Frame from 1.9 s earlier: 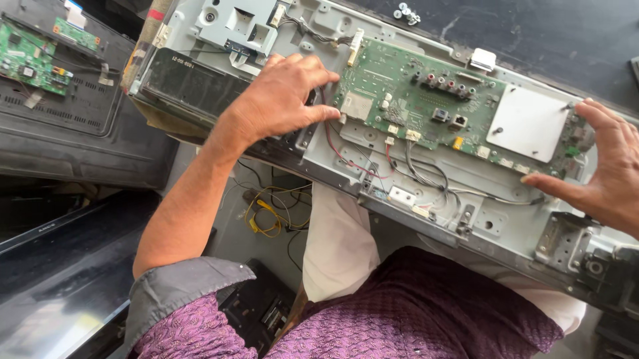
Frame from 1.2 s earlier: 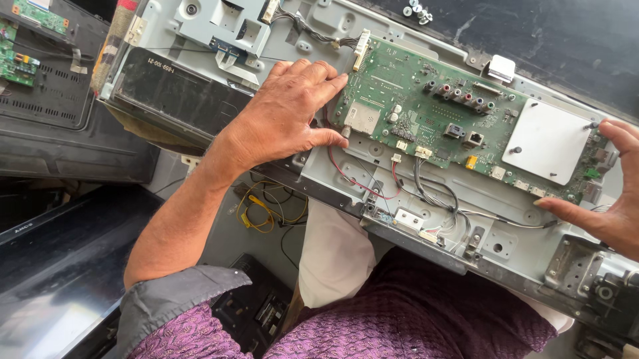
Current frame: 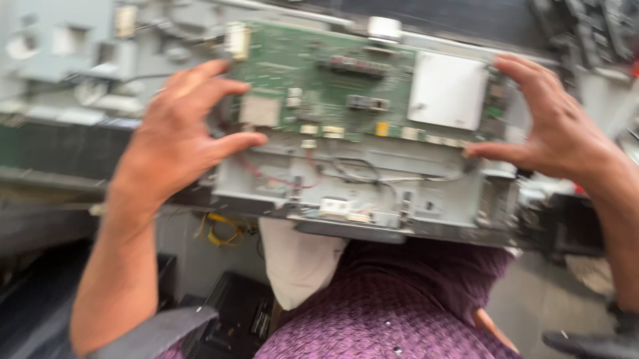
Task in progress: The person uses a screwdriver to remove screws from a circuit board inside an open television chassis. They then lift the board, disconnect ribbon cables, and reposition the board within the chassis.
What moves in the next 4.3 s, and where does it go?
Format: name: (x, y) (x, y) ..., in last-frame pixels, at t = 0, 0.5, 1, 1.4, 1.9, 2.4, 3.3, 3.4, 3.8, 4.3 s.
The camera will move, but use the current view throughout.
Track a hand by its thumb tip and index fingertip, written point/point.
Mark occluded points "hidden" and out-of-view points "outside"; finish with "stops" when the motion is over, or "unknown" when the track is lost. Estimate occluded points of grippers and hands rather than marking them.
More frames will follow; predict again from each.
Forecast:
green main circuit board with white heatsink: (367, 88) (358, 93) (368, 87) (376, 81) (381, 75) (383, 65) stops
wire harness with wide white plug: (232, 42) (232, 42) (232, 42) (232, 42) (241, 29) (251, 24) stops
left hand: (262, 147)/(240, 87) (248, 153)/(234, 94) (258, 147)/(242, 90) (244, 115)/(232, 68) (225, 38)/(233, 15) (250, 28)/(253, 14) (256, 45)/(253, 14) (256, 47)/(254, 15) (257, 48)/(253, 17) (256, 50)/(249, 16)
right hand: (475, 159)/(502, 60) (468, 166)/(495, 62) (471, 158)/(497, 60) (473, 146)/(501, 52) (433, 123)/(442, 39) (315, 128)/(292, 36) (315, 122)/(296, 39) (315, 122)/(296, 39) (314, 124)/(293, 42) (313, 125)/(294, 47)

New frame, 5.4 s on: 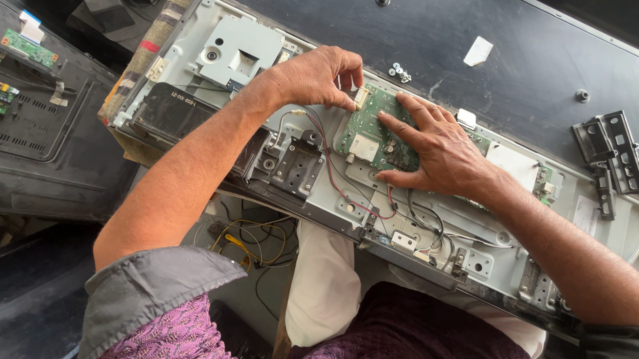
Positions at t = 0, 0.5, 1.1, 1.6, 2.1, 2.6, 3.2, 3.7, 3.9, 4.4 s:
green main circuit board with white heatsink: (444, 150) (445, 149) (446, 150) (447, 150) (444, 149) (444, 150) (442, 149) (440, 147) (437, 147) (436, 139)
left hand: (355, 111)/(357, 89) (353, 112)/(358, 89) (355, 108)/(361, 95) (356, 107)/(359, 97) (358, 95)/(356, 91) (350, 103)/(350, 97) (354, 103)/(353, 105) (345, 103)/(339, 95) (338, 88)/(326, 90) (333, 88)/(330, 84)
right hand: (382, 180)/(381, 118) (381, 179)/(382, 117) (382, 180)/(382, 117) (382, 181)/(382, 118) (380, 180)/(380, 118) (379, 182)/(379, 119) (375, 178)/(378, 120) (375, 177)/(378, 117) (372, 178)/(374, 116) (372, 169)/(374, 108)

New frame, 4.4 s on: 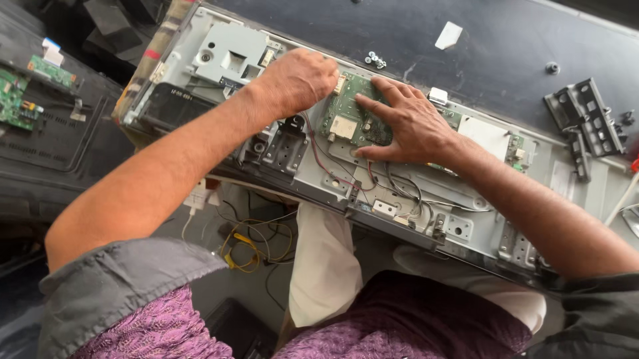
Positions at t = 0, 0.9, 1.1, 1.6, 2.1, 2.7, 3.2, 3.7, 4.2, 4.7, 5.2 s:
green main circuit board with white heatsink: (420, 123) (413, 121) (412, 121) (411, 123) (411, 122) (412, 123) (413, 122) (411, 120) (407, 122) stops
red and black wire with small white plug: (368, 164) hidden hidden hidden (369, 149) (368, 149) (369, 149) hidden hidden hidden hidden
black and grey cable with white plug: hidden (385, 152) (385, 152) (385, 152) (385, 152) (385, 152) (385, 152) (385, 152) (377, 152) (371, 152) (369, 152)
left hand: (320, 83)/(317, 80) (367, 158)/(349, 147) (365, 159)/(353, 152) (364, 155)/(352, 152) (362, 155)/(353, 156) (364, 158)/(353, 159) (365, 149)/(355, 152) (382, 164)/(363, 161) (370, 161)/(358, 156) stops
right hand: (361, 155)/(359, 98) (386, 133)/(387, 113) (382, 138)/(382, 120) (380, 144)/(381, 127) (378, 144)/(379, 130) (380, 144)/(381, 130) (389, 139)/(382, 130) (387, 138)/(380, 128) (383, 141)/(376, 129) (372, 153)/(377, 141) (374, 153)/(377, 147)

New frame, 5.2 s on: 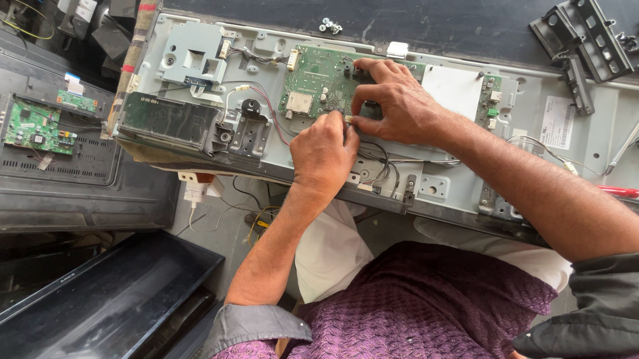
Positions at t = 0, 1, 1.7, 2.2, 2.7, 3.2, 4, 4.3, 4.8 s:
green main circuit board with white heatsink: (385, 85) (387, 87) (389, 93) (388, 97) stops
left hand: (353, 128)/(340, 130) (357, 119)/(343, 124) (393, 90)/(383, 60) (418, 115)/(396, 72) (423, 126)/(397, 75) (422, 127)/(397, 76) (425, 129)/(400, 78) stops
right hand: (357, 123)/(359, 116) (376, 107)/(361, 104) (399, 48)/(407, 47) (396, 55)/(406, 57) (392, 60)/(399, 62) (392, 62)/(398, 64) (395, 62)/(403, 68) (394, 64)/(406, 73) (394, 68)/(408, 77)

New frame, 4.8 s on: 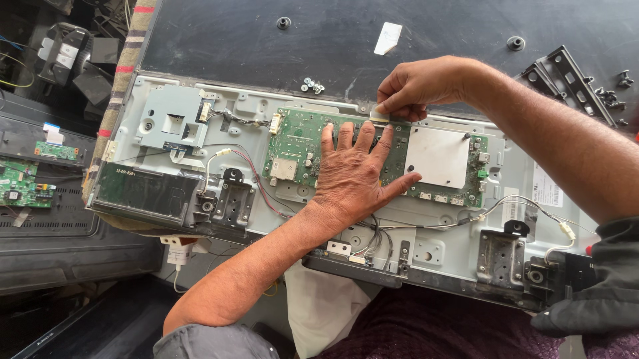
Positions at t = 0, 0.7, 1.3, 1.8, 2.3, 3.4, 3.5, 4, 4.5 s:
green main circuit board with white heatsink: (377, 156) (375, 155) (374, 158) (370, 152) (374, 143) stops
orange-handled screwdriver: outside outside outside outside outside outside (514, 33) (340, 16) (329, 8)
left hand: (418, 179)/(386, 127) (414, 185)/(388, 131) (410, 188)/(385, 136) (407, 167)/(389, 125) (277, 113)/(280, 103) (231, 73)/(253, 70) (228, 72)/(250, 69) (227, 73)/(254, 70) (243, 66)/(265, 65)
right hand: (378, 113)/(393, 120) (384, 100)/(393, 113) (373, 114)/(386, 122) (436, 54)/(451, 56) outside (631, 16)/(613, 22) outside/(496, 15) (343, 14)/(346, 25) outside/(339, 11)

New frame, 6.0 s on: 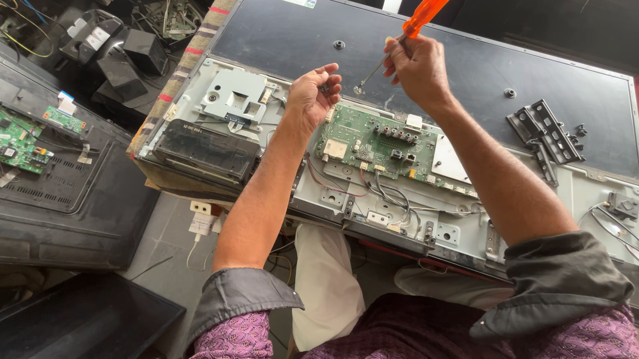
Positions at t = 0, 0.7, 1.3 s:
orange-handled screwdriver: (403, 36) (456, 37) (579, 111)
bunch of small silver screws: (326, 90) (371, 104) (433, 125)
left hand: (325, 70)/(336, 65) (379, 85)/(387, 84) (440, 102)/(448, 112)
right hand: (390, 41)/(387, 54) (442, 40)/(433, 53) (596, 100)/(571, 109)

